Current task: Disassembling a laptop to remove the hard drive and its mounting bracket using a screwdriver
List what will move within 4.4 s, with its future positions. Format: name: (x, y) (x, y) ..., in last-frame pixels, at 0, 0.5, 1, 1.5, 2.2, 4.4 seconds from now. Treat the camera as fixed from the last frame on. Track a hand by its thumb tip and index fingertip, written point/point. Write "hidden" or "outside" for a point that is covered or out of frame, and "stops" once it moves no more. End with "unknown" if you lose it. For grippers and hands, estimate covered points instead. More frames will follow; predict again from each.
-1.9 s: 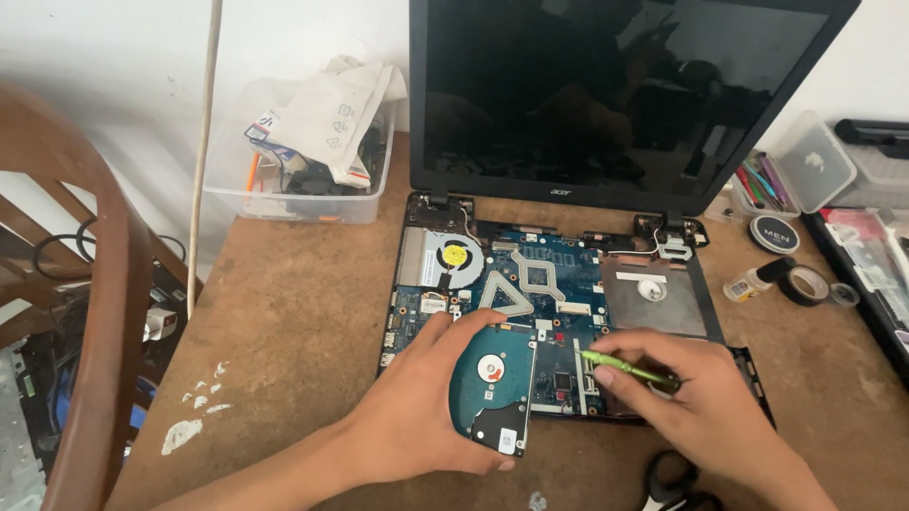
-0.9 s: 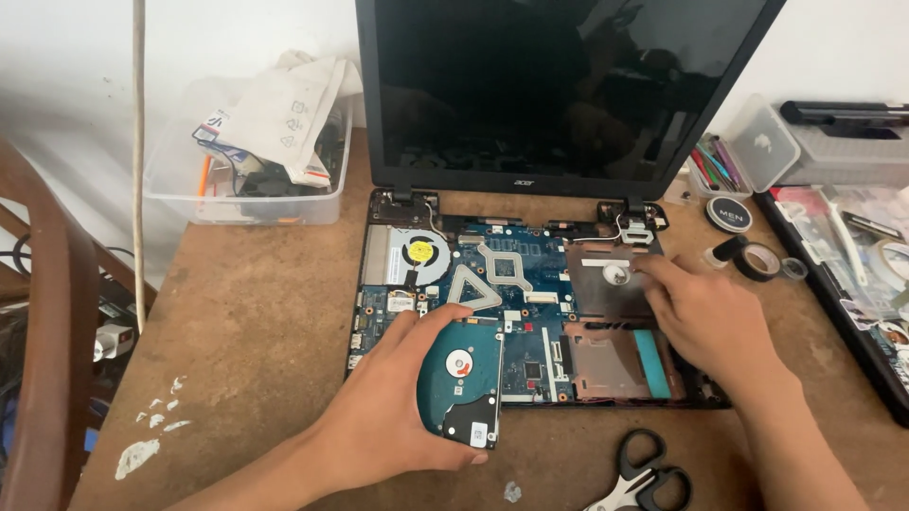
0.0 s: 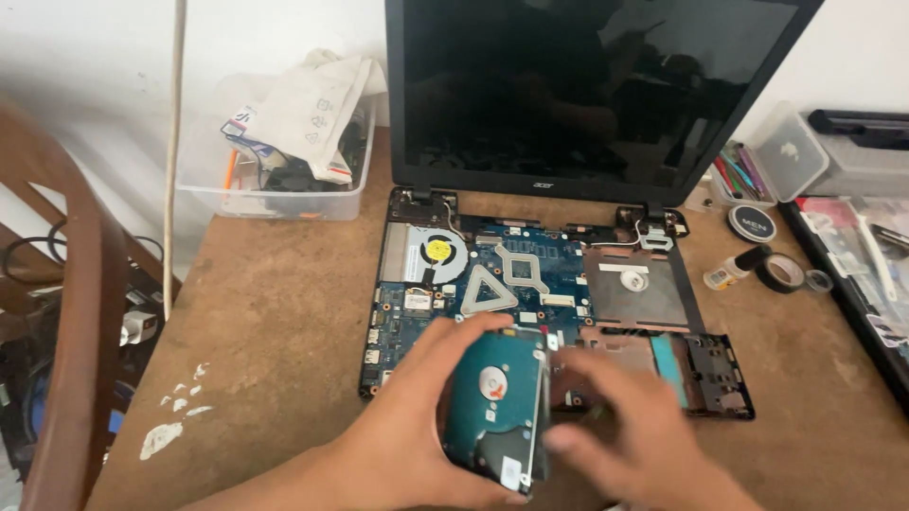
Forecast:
2.5-inch hard drive: (494, 405) (478, 371) (430, 316) (473, 343) (533, 401) outside
perforated metal drive bracket: (541, 419) (532, 381) (556, 358) (562, 382) (544, 343) (544, 343)
green screwdriver: hidden (601, 414) (621, 357) (631, 372) (625, 375) hidden
left hand: (517, 495)/(509, 318) (485, 432)/(494, 300) (393, 311)/(455, 277) (450, 352)/(510, 313) (520, 445)/(547, 422) (523, 483)/(531, 472)
right hand: (561, 425)/(554, 363) (549, 398)/(541, 380) (592, 351)/(587, 342) (580, 368)/(570, 329) (569, 378)/(560, 346) outside

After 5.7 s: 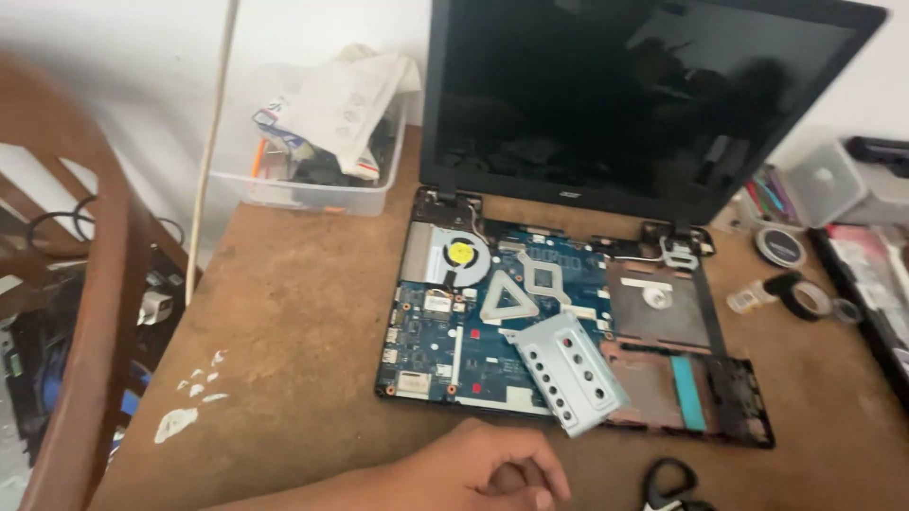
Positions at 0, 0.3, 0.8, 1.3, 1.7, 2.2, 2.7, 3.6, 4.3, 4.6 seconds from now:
perforated metal drive bracket: (568, 370) (569, 378) (568, 378) (530, 379) (574, 387) (540, 399) (506, 401) (453, 317) stops
green screwdriver: hidden hidden (643, 386) (631, 417) (679, 413) (686, 447) (693, 484) hidden hidden hidden
small clear bottle with yellow label: (747, 298) (747, 298) (747, 298) (747, 298) (747, 298) (747, 298) (747, 298) (747, 298) (730, 333) (737, 358)
black bottle cap: (780, 285) (780, 285) (780, 285) (780, 285) (780, 285) (780, 285) (780, 285) (780, 285) (768, 300) (758, 319)
left hand: (552, 504)/(560, 498) (483, 374)/(498, 383) (458, 323)/(457, 296) (507, 384)/(513, 350) (506, 380)/(515, 376) (479, 345)/(520, 342) (498, 392)/(526, 322) (405, 258)/(508, 283) (412, 261)/(511, 289) (414, 259)/(513, 289)
right hand: (772, 289)/(779, 288) (583, 367)/(617, 376) (598, 369)/(603, 364) (585, 395)/(586, 382) (620, 393)/(617, 380) (579, 442)/(578, 404) (523, 508)/(539, 413) (756, 335)/(777, 315) (771, 304)/(744, 294) (766, 325)/(757, 325)

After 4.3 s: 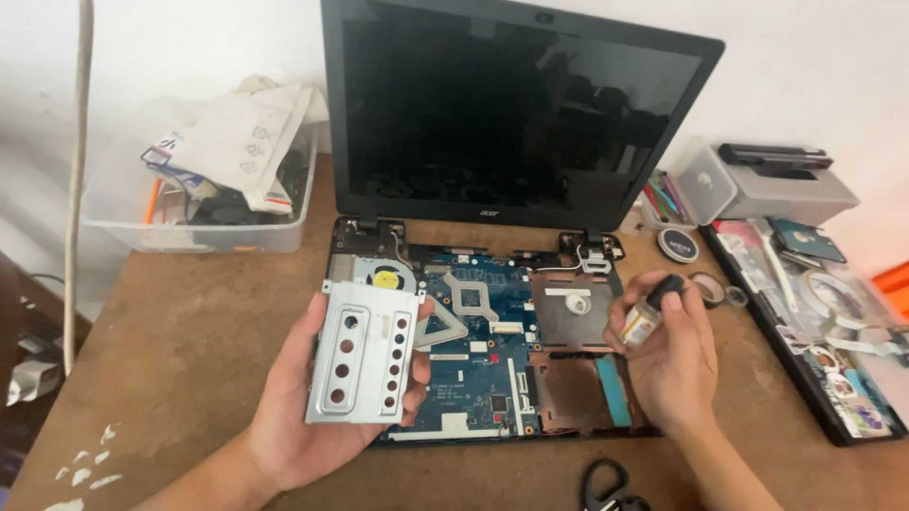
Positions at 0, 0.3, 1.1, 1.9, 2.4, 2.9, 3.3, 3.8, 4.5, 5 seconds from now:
perforated metal drive bracket: (364, 353) (366, 352) (369, 354) (371, 356) (370, 357) (402, 403) (446, 458) (451, 473) (456, 480) (463, 492)
small clear bottle with yellow label: (639, 325) (645, 348) (646, 344) (650, 361) (640, 363) (558, 380) (536, 384) (525, 415) (550, 425) (548, 436)
black bottle cap: (665, 291) (656, 310) (677, 299) (667, 316) (638, 324) (543, 357) (516, 367) (501, 365) (521, 370) (518, 380)
left hand: (323, 295)/(431, 310) (325, 293)/(433, 309) (331, 294)/(435, 312) (329, 298)/(437, 315) (329, 297)/(438, 315) (372, 335)/(482, 374) (423, 377)/(519, 442) (445, 388)/(510, 473) (452, 394)/(503, 469) (464, 411)/(500, 473)
right hand: (667, 295)/(645, 288) (662, 316)/(657, 316) (695, 302)/(666, 290) (679, 319)/(660, 313) (667, 347)/(632, 322) (531, 385)/(519, 347) (542, 394)/(489, 356) (518, 434)/(486, 382) (528, 461)/(520, 396) (522, 461)/(514, 405)

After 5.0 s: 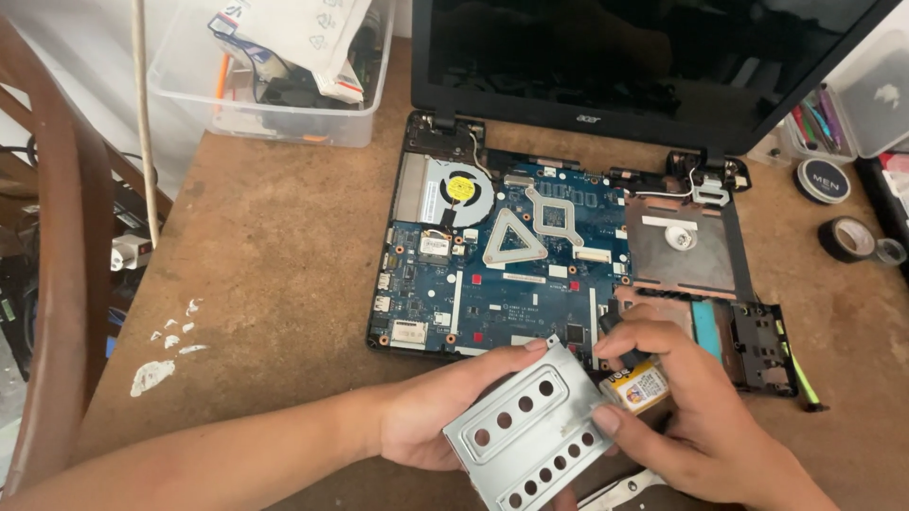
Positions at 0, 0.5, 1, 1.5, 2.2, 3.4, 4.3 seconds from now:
perforated metal drive bracket: (531, 429) (533, 428) (532, 431) (533, 432) (531, 419) (524, 408) (526, 407)
small clear bottle with yellow label: (635, 389) (642, 388) (633, 401) (638, 403) (623, 375) (686, 321) (683, 256)
black bottle cap: (612, 325) (621, 322) (640, 332) (629, 337) (631, 312) (680, 282) (731, 252)
left hand: (542, 348)/(573, 416) (543, 346)/(576, 417) (543, 350)/(581, 423) (544, 352)/(580, 416) (535, 328)/(605, 430) (523, 318)/(609, 421) (527, 320)/(613, 424)
right hand: (604, 411)/(605, 351) (609, 409)/(611, 351) (650, 386)/(627, 354) (636, 390)/(618, 355) (640, 340)/(618, 316) (677, 354)/(697, 313) (675, 278)/(695, 247)

